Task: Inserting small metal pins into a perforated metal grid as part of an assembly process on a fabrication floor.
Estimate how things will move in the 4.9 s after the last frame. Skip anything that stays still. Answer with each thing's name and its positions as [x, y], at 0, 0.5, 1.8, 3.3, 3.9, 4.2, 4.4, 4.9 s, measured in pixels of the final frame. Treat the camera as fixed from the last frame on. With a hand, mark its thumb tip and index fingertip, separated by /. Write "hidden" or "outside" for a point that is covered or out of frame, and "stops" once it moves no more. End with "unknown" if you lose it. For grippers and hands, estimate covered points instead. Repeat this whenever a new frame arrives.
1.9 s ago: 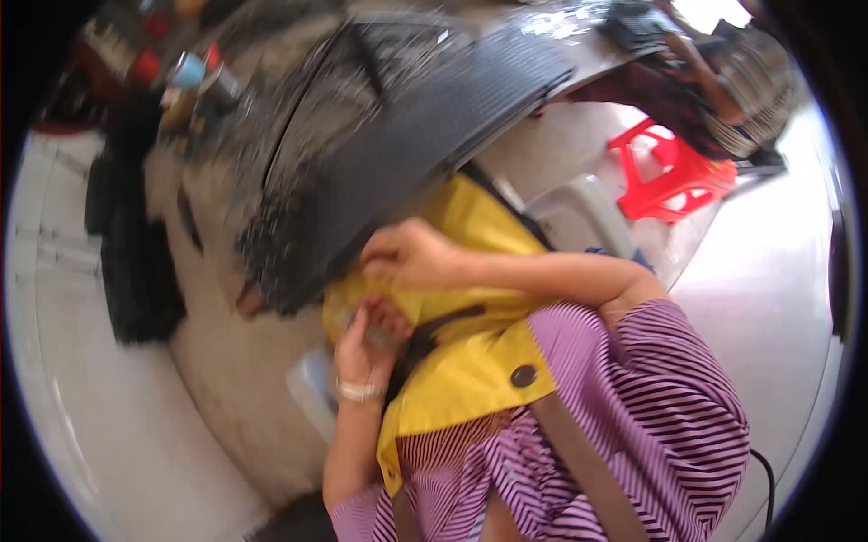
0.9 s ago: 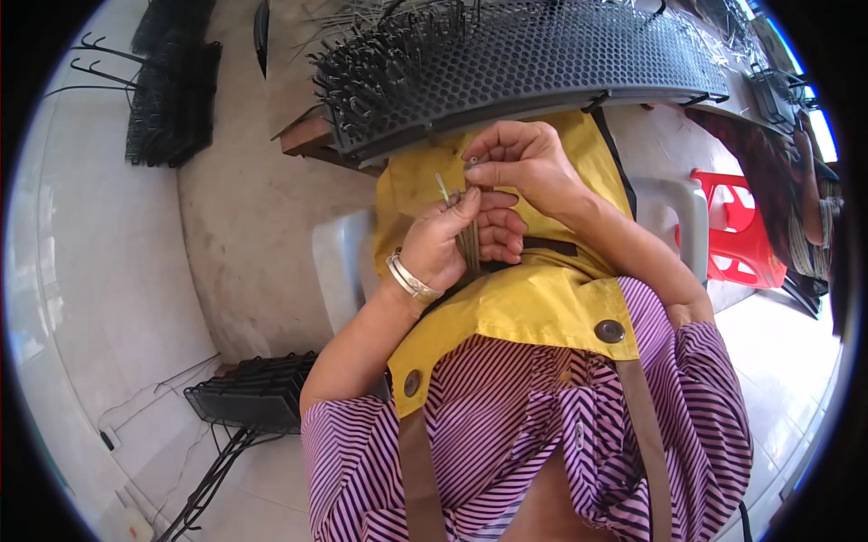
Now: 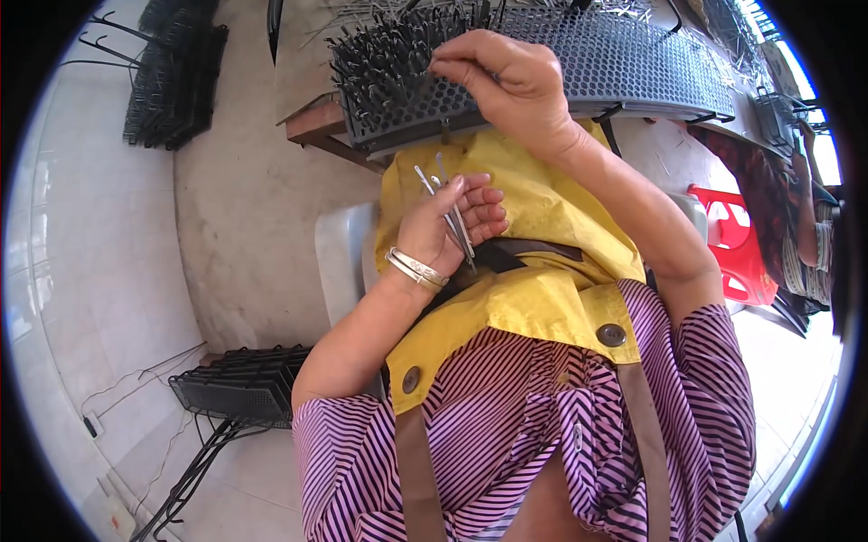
thin metal pin: hidden hidden hidden [483, 100] [482, 46] [480, 15] [473, 23] hidden
left hand: [455, 177]/[483, 180] [455, 177]/[483, 180] [460, 188]/[479, 181] stops
right hand: [445, 65]/[443, 52] [416, 72]/[413, 66] [462, 42]/[469, 38] [510, 63]/[506, 52] unknown

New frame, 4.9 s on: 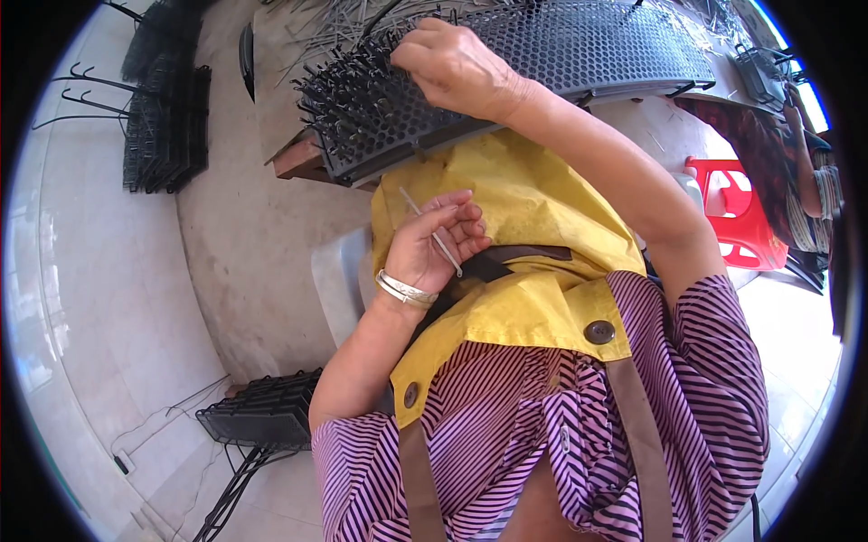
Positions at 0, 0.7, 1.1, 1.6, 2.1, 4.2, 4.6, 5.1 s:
thin metal pin: [433, 233] [450, 125] [431, 31] [389, 37] [401, 20] hidden hidden hidden
left hand: [449, 207]/[465, 194] [466, 220]/[486, 202] [454, 218]/[476, 199] [453, 217]/[472, 199] [446, 219]/[468, 202] outside outside outside
right hand: [417, 69]/[405, 61] [452, 83]/[453, 66] [447, 1]/outside [405, 28]/[404, 20] outside [605, 192]/[597, 156] [612, 187]/[607, 160] [605, 191]/[606, 171]

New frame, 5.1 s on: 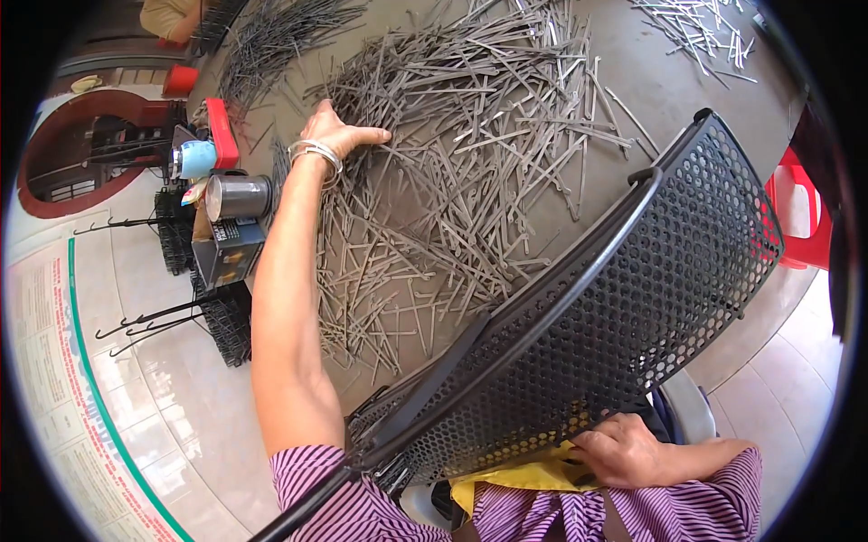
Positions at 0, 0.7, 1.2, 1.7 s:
heap of loose metal pins: [355, 108] [377, 261] [393, 269] [382, 255]
left hand: [381, 139]/[327, 105] [384, 281]/[364, 240] [406, 284]/[377, 206] [386, 239]/[368, 227]
right hand: [579, 457]/[580, 444] [570, 441]/[574, 429] [571, 436]/[577, 426] [579, 437]/[580, 430]

